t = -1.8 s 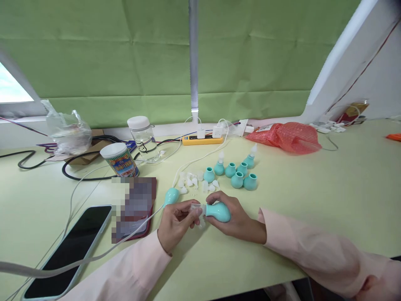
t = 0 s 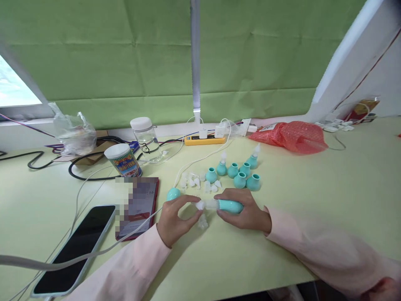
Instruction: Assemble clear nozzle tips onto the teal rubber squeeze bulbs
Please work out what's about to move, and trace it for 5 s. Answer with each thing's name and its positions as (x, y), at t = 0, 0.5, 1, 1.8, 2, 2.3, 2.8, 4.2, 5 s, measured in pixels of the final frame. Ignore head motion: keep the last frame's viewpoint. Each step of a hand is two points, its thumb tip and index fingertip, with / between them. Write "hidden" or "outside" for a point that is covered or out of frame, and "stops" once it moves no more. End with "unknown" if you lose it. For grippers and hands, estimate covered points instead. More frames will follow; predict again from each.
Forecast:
teal rubber squeeze bulb: (231, 207) (228, 213) (227, 214) (232, 159) (207, 150) (205, 161) stops
clear plastic connector tube: (212, 205) (211, 212) (210, 214) (230, 143) (210, 139) (205, 151) hidden (207, 154) (207, 154)
translucent cone nozzle tip: (200, 205) (202, 212) (201, 215) (228, 131) (210, 130) (206, 145) hidden (207, 149) (207, 149)
clear plastic connector tube: (202, 222) (202, 222) (202, 222) (204, 225) (204, 224) (204, 222) (202, 218) (193, 209) (192, 210)
left hand: (200, 208)/(201, 202) (206, 218)/(205, 217) (206, 222)/(206, 217) (205, 230)/(210, 221) (206, 228)/(208, 218) (207, 224)/(209, 214) (204, 218)/(208, 209) (193, 212)/(196, 201) (194, 213)/(193, 199)
right hand: (219, 211)/(214, 201) (217, 219)/(213, 209) (215, 222)/(212, 213) (229, 147)/(231, 146) (208, 142)/(208, 140) (206, 153)/(205, 148) (201, 155)/(200, 144) (200, 195)/(201, 199) (197, 205)/(194, 207)

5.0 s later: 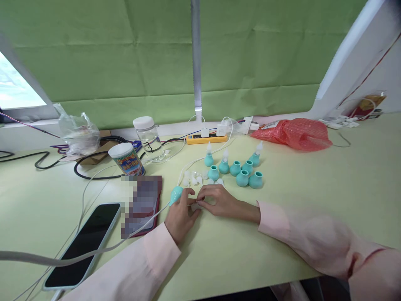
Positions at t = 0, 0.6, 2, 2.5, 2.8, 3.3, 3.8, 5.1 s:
teal rubber squeeze bulb: (213, 173) (213, 173) (213, 173) (213, 173) (213, 173) (215, 174) (223, 202) (223, 215)
clear plastic connector tube: (195, 207) (197, 207) (196, 205) (196, 207) (201, 207) (200, 207) (198, 201) (205, 217)
left hand: (197, 210)/(196, 196) (198, 209)/(200, 203) (197, 209)/(199, 204) (196, 210)/(198, 204) (199, 209)/(203, 204) (199, 210)/(202, 201) (202, 205)/(194, 207) (210, 220)/(213, 216)
right hand: (200, 202)/(197, 204) (203, 205)/(199, 206) (202, 204)/(197, 202) (203, 213)/(198, 209) (209, 186)/(205, 180) (216, 178)/(215, 169) (218, 209)/(218, 198) (222, 217)/(217, 216)

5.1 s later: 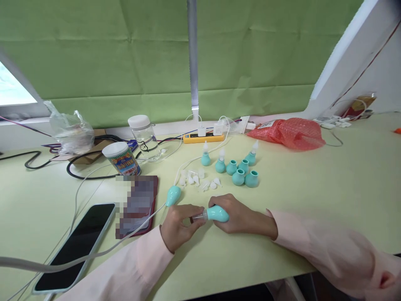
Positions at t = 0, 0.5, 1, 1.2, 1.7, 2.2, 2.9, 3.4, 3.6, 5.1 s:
teal rubber squeeze bulb: (218, 214) (220, 217) (224, 206) (226, 189) (232, 197) (225, 211) hidden hidden hidden (223, 218)
clear plastic connector tube: (200, 217) (207, 219) (208, 211) (222, 179) (222, 191) (222, 203) (216, 209) (215, 215) stops
translucent cone nozzle tip: (231, 205) (231, 205) (231, 205) (231, 205) (218, 207) (206, 208) (207, 214) (208, 218) (207, 217) (206, 215)
left hand: (206, 220)/(208, 216) (202, 231)/(214, 220) (204, 218)/(208, 210) (197, 208)/(203, 199) (201, 214)/(206, 207) (212, 218)/(213, 210) (206, 217)/(208, 212) (205, 219)/(206, 217) (203, 221)/(207, 215) (204, 217)/(210, 207)
right hand: (218, 216)/(213, 216) (220, 230)/(216, 223) (217, 220)/(209, 209) (220, 189)/(221, 186) (232, 203)/(240, 202) (206, 214)/(205, 209) (224, 207)/(223, 207) (226, 210)/(222, 214) (225, 211)/(223, 215) (212, 226)/(216, 221)

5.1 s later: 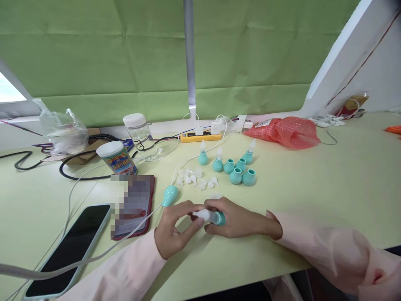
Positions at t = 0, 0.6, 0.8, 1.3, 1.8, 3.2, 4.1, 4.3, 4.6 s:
teal rubber squeeze bulb: (219, 218) (218, 213) (220, 215) (219, 215) (220, 236) (209, 172) stops
clear plastic connector tube: (212, 217) (206, 207) (207, 209) (205, 208) (204, 219) (209, 162) stops
translucent cone nozzle tip: (203, 215) (197, 206) (198, 207) (197, 205) (199, 212) (208, 157) stops
left hand: (201, 217)/(207, 207) (198, 208)/(204, 212) (199, 209)/(205, 211) (197, 204)/(200, 218) (197, 206)/(204, 207) (203, 225)/(207, 207) (203, 225)/(208, 208) (203, 225)/(207, 207) (201, 223)/(204, 208)
right hand: (209, 226)/(213, 221) (207, 213)/(206, 208) (209, 215)/(209, 211) (204, 215)/(207, 221) (201, 214)/(200, 227) (208, 165)/(206, 156) (197, 190)/(191, 184) (196, 195)/(189, 191) (197, 192)/(193, 191)

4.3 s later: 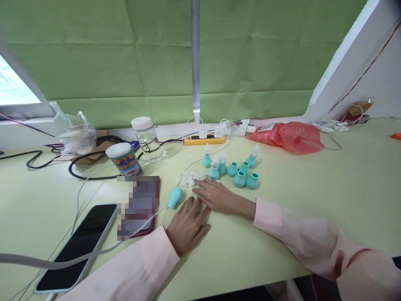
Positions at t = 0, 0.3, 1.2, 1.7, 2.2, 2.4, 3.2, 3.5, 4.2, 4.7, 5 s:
clear plastic connector tube: hidden hidden (199, 204) (196, 212) (198, 208) (197, 204) (193, 201) (193, 201) (197, 201) stops
left hand: (208, 226)/(212, 209) (206, 223)/(209, 209) (200, 208)/(198, 205) (202, 212)/(201, 209) (198, 211)/(199, 206) (198, 208)/(196, 204) (197, 203)/(196, 200) (199, 204)/(196, 199) (198, 202)/(196, 198) (200, 205)/(198, 198) (200, 205)/(194, 198)
right hand: (201, 196)/(194, 192) (202, 194)/(198, 193) (200, 191)/(195, 190) (203, 191)/(200, 190) (202, 189)/(203, 192) (201, 193)/(199, 194) (199, 201)/(197, 200) (199, 201)/(195, 196) (199, 207)/(193, 197) (198, 207)/(191, 199) (198, 206)/(196, 198)

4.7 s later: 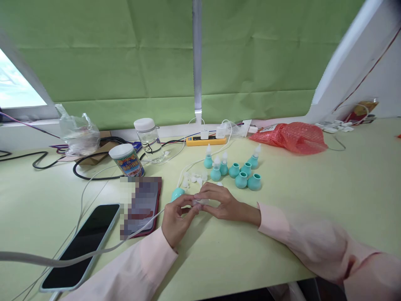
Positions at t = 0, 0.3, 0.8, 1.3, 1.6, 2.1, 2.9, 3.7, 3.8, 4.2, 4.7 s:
teal rubber squeeze bulb: (241, 181) (241, 181) (241, 181) (241, 181) (241, 181) (241, 181) (241, 181) (243, 180) (242, 180) (229, 198) (217, 197)
clear plastic connector tube: (197, 203) (199, 201) (200, 202) (200, 202) (201, 203) (198, 198) (199, 205) (197, 204) (196, 205) (193, 203) (201, 212)
left hand: (201, 205)/(200, 199) (201, 206)/(196, 199) (201, 208)/(198, 199) (201, 208)/(201, 198) (200, 205)/(201, 200) (198, 200)/(200, 193) (207, 209)/(199, 201) (203, 207)/(200, 199) (203, 208)/(200, 201) (200, 204)/(198, 197) (208, 214)/(206, 211)
right hand: (200, 207)/(193, 199) (200, 206)/(198, 198) (200, 205)/(198, 199) (201, 206)/(200, 197) (202, 205)/(203, 204) (218, 199)/(217, 189) (220, 188)/(219, 190) (245, 182)/(242, 175) (244, 181)/(240, 177) (227, 206)/(224, 195) (217, 203)/(212, 199)

